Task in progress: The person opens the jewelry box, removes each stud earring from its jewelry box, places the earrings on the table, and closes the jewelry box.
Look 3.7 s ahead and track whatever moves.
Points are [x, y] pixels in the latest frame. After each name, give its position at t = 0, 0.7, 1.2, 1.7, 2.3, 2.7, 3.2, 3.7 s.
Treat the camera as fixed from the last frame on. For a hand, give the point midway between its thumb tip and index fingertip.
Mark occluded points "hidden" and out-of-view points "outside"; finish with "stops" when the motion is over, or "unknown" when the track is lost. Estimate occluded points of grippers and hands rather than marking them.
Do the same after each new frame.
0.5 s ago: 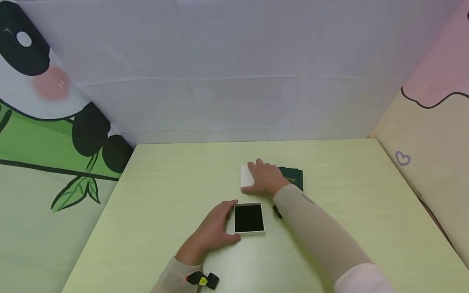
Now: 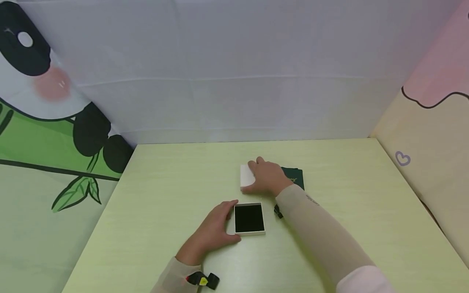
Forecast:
white jewelry box lid with pink flower: [251, 177] [251, 187] [249, 202] [249, 207] stops
right hand: [239, 178] [239, 188] [236, 203] [237, 208] stops

